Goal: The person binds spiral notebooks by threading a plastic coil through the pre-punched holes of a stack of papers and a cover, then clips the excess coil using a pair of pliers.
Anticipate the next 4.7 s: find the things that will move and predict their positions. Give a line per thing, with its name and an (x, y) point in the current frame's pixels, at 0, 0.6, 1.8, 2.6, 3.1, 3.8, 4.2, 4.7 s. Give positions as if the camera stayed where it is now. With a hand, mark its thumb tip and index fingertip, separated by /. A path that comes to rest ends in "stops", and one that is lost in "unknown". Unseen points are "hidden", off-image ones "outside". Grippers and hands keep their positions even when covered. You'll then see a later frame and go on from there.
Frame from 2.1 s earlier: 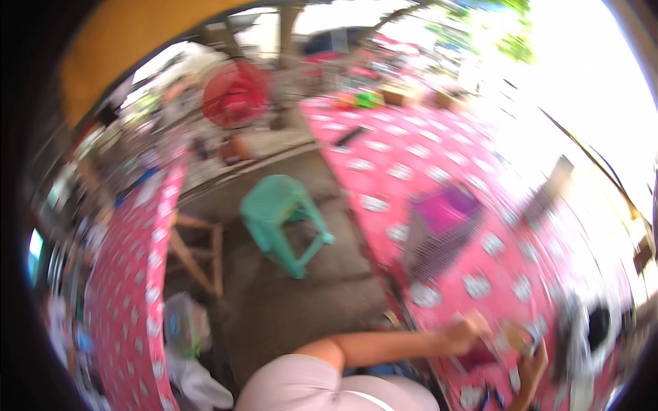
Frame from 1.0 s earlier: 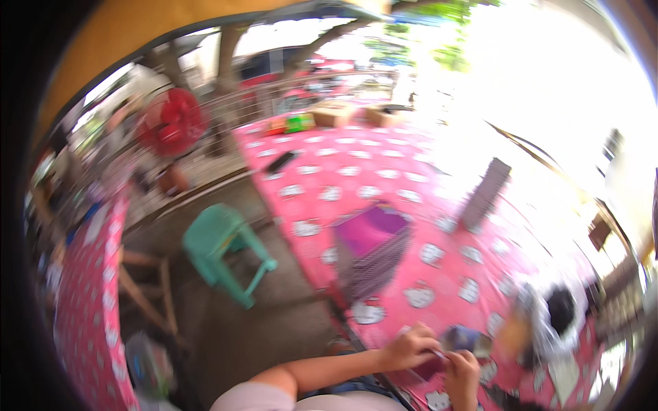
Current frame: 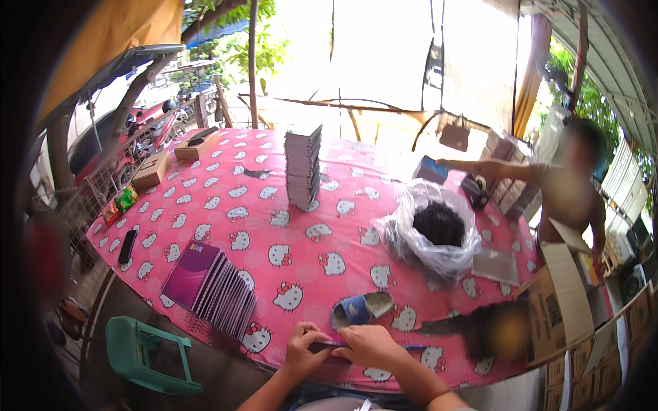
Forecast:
purple pocket notebook: (329, 349) (325, 347) (316, 333) (320, 335) (326, 334) (189, 268) stops
blue-handled pliers: (413, 348) (413, 348) (399, 358) (347, 358) (339, 365) (397, 362) stops
black spiral coil: (331, 343) (321, 337) (335, 336) (331, 331) (336, 329) (204, 276) stops
left hand: (335, 348)/(329, 338) (315, 340)/(312, 330) (336, 355)/(331, 347) (326, 347)/(320, 345) (324, 348)/(320, 346) (143, 265)/(143, 255) (299, 334)/(302, 314) (329, 340)/(328, 331)
right hand: (336, 354)/(341, 338) (326, 355)/(338, 341) (397, 368)/(403, 349) (344, 369)/(346, 352) (353, 365)/(345, 363) (464, 328)/(469, 327) (459, 323)/(463, 320) (388, 333)/(393, 324)

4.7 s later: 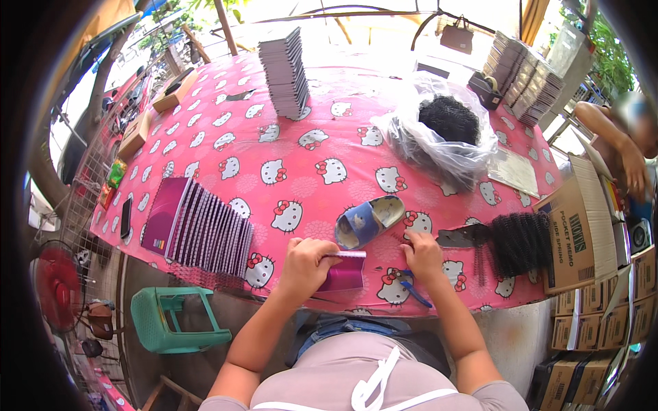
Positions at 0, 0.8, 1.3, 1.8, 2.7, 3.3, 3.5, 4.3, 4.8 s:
purple pocket notebook: (339, 267) (339, 269) (340, 270) (339, 270) (338, 275) (332, 270) (330, 271) (325, 252) (321, 253)
blue-handled pliers: (410, 285) (410, 285) (410, 285) (410, 285) (410, 285) (410, 285) (410, 285) (399, 283) (347, 293)
blue slide sandal: (369, 221) (369, 221) (369, 221) (369, 221) (416, 226) (357, 234) (351, 232) (390, 214) (390, 214)
black spiral coil: (403, 247) (378, 260) (368, 259) (358, 261) (368, 259) (354, 254) (354, 254) (349, 239) (343, 241)
left hand: (335, 261)/(333, 250) (351, 265)/(344, 257) (349, 266)/(343, 257) (347, 269)/(344, 259) (353, 273)/(344, 262) (324, 263)/(317, 249) (315, 260)/(311, 246) (330, 261)/(325, 249) (325, 262)/(324, 255)
right hand: (402, 246)/(406, 235) (376, 263)/(373, 256) (370, 260)/(371, 249) (359, 265)/(367, 259) (396, 249)/(396, 236) (378, 241)/(372, 225) (373, 235)/(367, 223) (396, 290)/(402, 270) (354, 285)/(353, 273)

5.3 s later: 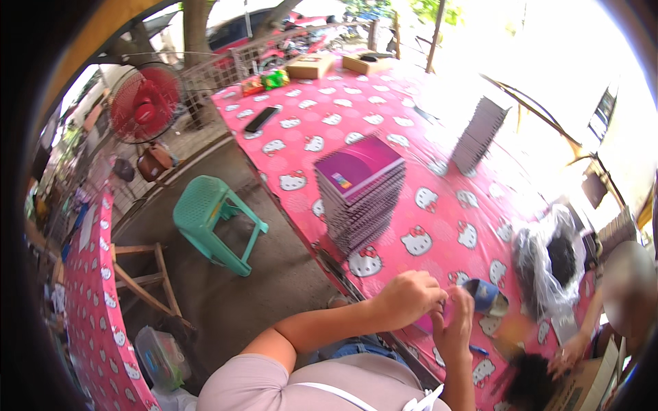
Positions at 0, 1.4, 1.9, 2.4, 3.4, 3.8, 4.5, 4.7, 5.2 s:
purple pocket notebook: (436, 309) (361, 164) stops
purple pocket notebook: (424, 323) (427, 308) (427, 293) (425, 296) (416, 301) (425, 300) stops
bundle of black binding coils: (528, 380) (528, 380) (528, 380) (528, 380) (528, 380) (528, 380) (542, 375) (545, 376) (541, 379)
left hand: (433, 298)/(440, 291) (424, 285)/(424, 257) (414, 285)/(415, 259) (423, 289)/(433, 275) (445, 304)/(446, 304) (430, 307)/(436, 304) (428, 306)/(430, 301) (428, 305)/(430, 300) (430, 301)/(434, 295)
right hand: (435, 316)/(447, 294) (452, 310)/(461, 304) (448, 301)/(457, 294) (431, 305)/(442, 293) (475, 320)/(488, 310) (513, 374)/(528, 373) (543, 375)/(553, 389) (541, 350)/(552, 353) (541, 371)/(541, 379)

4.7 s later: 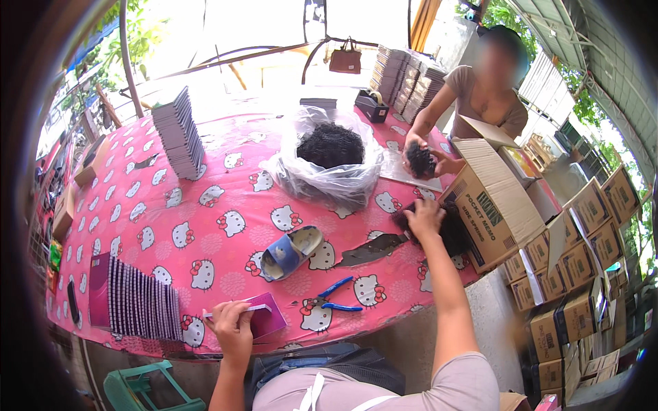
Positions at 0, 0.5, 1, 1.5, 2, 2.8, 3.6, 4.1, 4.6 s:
purple pocket notebook: (241, 313) (240, 311) (241, 310) (240, 314) (248, 312) (252, 311) (254, 311) (249, 325) (258, 312)
bundle of black binding coils: (432, 226) (431, 234) (406, 239) (390, 246) stops
black spiral coil: hidden hidden hidden hidden hidden (291, 289) (272, 300) (268, 324) (271, 306)
left hand: (251, 311)/(248, 307) (249, 307)/(245, 302) (248, 307)/(244, 301) (251, 310)/(247, 305) (259, 309)/(253, 303) (264, 306)/(257, 302) (262, 309)/(256, 302) (259, 328)/(257, 322) (264, 313)/(253, 305)
right hand: (407, 211)/(421, 201) (428, 222)/(438, 225) (411, 219)/(434, 224) (411, 223)/(417, 226) (348, 252)/(341, 242) (286, 290)/(284, 284) (267, 306)/(268, 291) (286, 295)/(304, 294) (321, 255)/(312, 230)

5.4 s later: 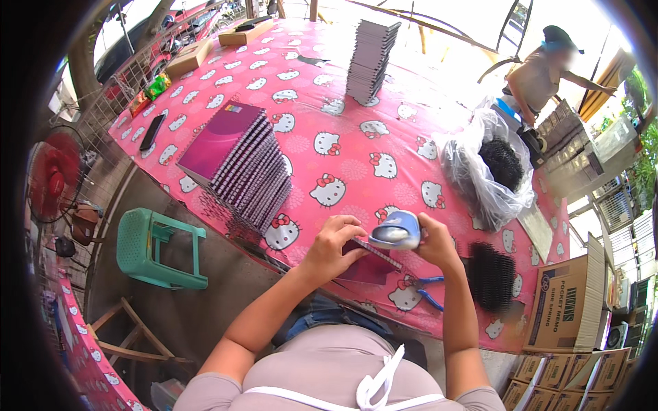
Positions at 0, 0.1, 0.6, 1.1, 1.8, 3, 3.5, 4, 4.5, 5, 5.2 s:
purple pocket notebook: (368, 258) (363, 257) (361, 257) (352, 257) (362, 240) (217, 139) stops
blue-handled pliers: (426, 289) (426, 289) (426, 289) (426, 289) (390, 285) (423, 297) stops
blue slide sandal: (397, 231) (421, 230) (396, 225) stops
black spiral coil: (377, 254) (371, 249) (372, 250) (358, 248) (375, 235) (234, 147) stops
black spiral coil: hidden hidden hidden hidden hidden hidden (438, 257) (408, 253) (398, 270) (402, 259) (397, 257)
left hand: (361, 248)/(362, 231) (349, 243)/(352, 228) (342, 242)/(345, 225) (344, 252)/(345, 239) (360, 256)/(358, 251) (181, 146)/(176, 155) (372, 246)/(373, 228) (370, 240)/(373, 234) (373, 251)/(381, 244) (378, 257)/(379, 247) (377, 258)/(379, 247)
right hand: (409, 245)/(412, 229) (404, 245)/(406, 226) (420, 240)/(432, 218) (373, 269)/(380, 248) (392, 298)/(403, 270) (429, 276)/(446, 264) (440, 264)/(443, 256) (411, 262)/(413, 251) (392, 287)/(396, 251) (405, 261)/(402, 251) (400, 261)/(396, 255)

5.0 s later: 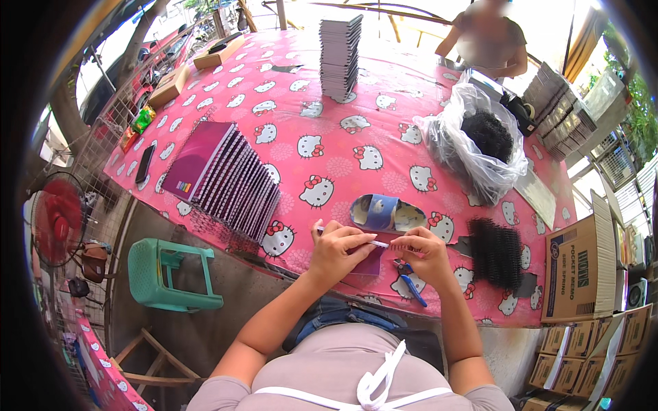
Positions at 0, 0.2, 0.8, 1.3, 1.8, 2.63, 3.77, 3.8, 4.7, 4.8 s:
purple pocket notebook: (358, 250) (357, 250) (357, 249) (359, 254) (358, 256) (347, 251) (326, 231) (323, 232) (326, 255) (335, 252)
blue-handled pliers: (410, 279) (410, 279) (410, 279) (410, 279) (410, 279) (410, 279) (415, 281) (418, 282) (229, 338) (272, 329)
blue slide sandal: (388, 214) (388, 214) (388, 214) (385, 214) (411, 236) (376, 215) (402, 221) stops
black spiral coil: (397, 247) (393, 245) (374, 243) (373, 250) (374, 246) (369, 245) (342, 223) (340, 224) (350, 245) (357, 243)
left hand: (372, 248)/(372, 238) (372, 249)/(372, 239) (368, 249)/(368, 234) (369, 253)/(368, 244) (377, 255)/(374, 243) (339, 236)/(341, 221) (334, 241)/(326, 236) (332, 242)/(324, 237) (336, 264)/(330, 261) (342, 264)/(338, 260)
right hand: (400, 249)/(396, 239) (396, 249)/(391, 244) (378, 248)/(389, 238) (398, 225)/(402, 218) (419, 240)/(417, 224) (401, 228)/(396, 208) (425, 284)/(440, 270) (427, 284)/(442, 271) (351, 303)/(368, 274) (362, 300)/(367, 282)

